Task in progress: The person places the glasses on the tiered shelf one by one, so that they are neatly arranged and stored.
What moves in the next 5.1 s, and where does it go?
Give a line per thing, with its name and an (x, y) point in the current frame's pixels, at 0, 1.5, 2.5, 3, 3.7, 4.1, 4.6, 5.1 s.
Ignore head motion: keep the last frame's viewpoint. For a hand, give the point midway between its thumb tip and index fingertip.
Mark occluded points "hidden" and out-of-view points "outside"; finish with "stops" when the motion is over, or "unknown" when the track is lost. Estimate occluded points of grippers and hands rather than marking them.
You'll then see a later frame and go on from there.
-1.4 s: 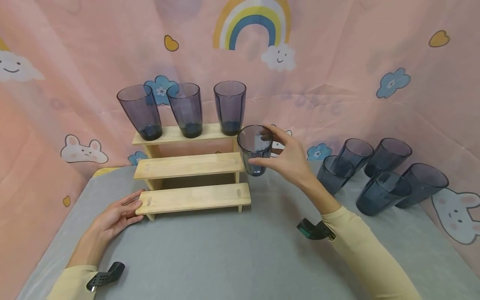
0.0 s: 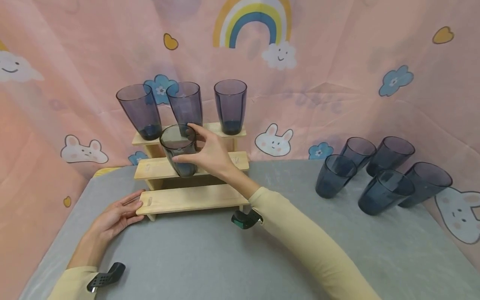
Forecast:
translucent blue-purple glass: (180, 150) (142, 151) stops
translucent blue-purple glass: (335, 176) (335, 176) (335, 176) (335, 176) (335, 176) (335, 176) (327, 175) (308, 168)
right hand: (188, 141) (160, 138) (246, 156) (309, 147) (349, 166) (347, 172) (337, 172) (320, 165)

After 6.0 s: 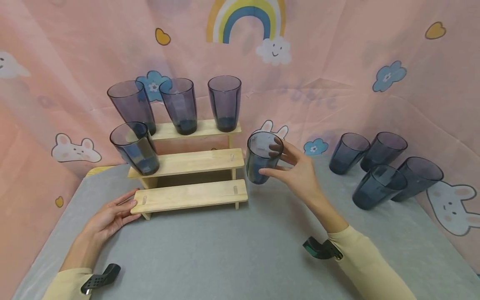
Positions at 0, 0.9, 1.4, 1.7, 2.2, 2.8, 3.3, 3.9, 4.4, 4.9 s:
translucent blue-purple glass: (263, 157) (218, 149) (186, 146) (181, 144) stops
right hand: (274, 154) (230, 142) (198, 141) (193, 138) (195, 139) (229, 141) (288, 150) (378, 159) (395, 181) (389, 182)

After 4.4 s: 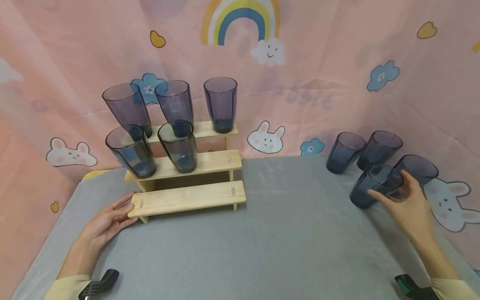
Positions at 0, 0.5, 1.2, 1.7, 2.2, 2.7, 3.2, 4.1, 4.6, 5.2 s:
translucent blue-purple glass: (374, 186) (373, 185) (337, 172) (302, 161) (275, 155) (253, 146) (230, 140) (225, 141) stops
right hand: (391, 179) (385, 180) (350, 166) (313, 156) (284, 149) (261, 141) (238, 135) (236, 134) (255, 136) (330, 137)

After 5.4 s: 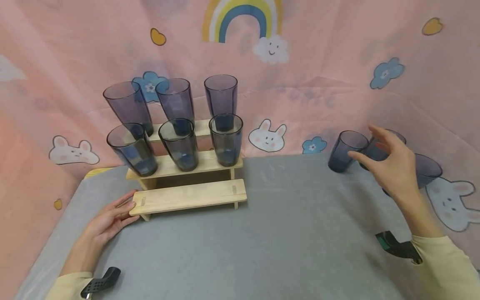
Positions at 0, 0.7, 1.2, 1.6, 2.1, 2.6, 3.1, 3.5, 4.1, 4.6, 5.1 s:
translucent blue-purple glass: (426, 169) (426, 169) (412, 176) (410, 175) (403, 173) (371, 173) (335, 170) (317, 168) (286, 170) (257, 172) (221, 180)
right hand: (366, 140) (437, 167) (425, 175) (423, 177) (411, 173) (379, 168) (347, 166) (325, 163) (294, 166) (267, 170) (232, 178)

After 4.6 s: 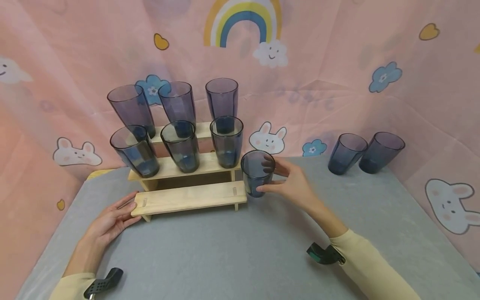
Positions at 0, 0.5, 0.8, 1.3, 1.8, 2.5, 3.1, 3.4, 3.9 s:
translucent blue-purple glass: (257, 173) (222, 181) (201, 184) (166, 189) (139, 189) (132, 189) stops
right hand: (267, 171) (233, 179) (211, 184) (179, 188) (154, 187) (148, 187) (161, 190) (188, 185) (263, 160)

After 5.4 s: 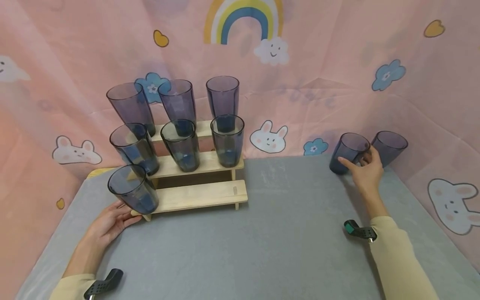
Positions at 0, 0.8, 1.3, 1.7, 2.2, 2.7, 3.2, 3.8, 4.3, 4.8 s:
translucent blue-purple glass: (349, 153) (322, 160) (304, 164) (287, 169) (258, 178) (229, 181) (197, 183) (182, 184) stops
right hand: (359, 150) (333, 156) (313, 162) (296, 167) (268, 176) (240, 180) (210, 181) (195, 180) (197, 184) (253, 165)

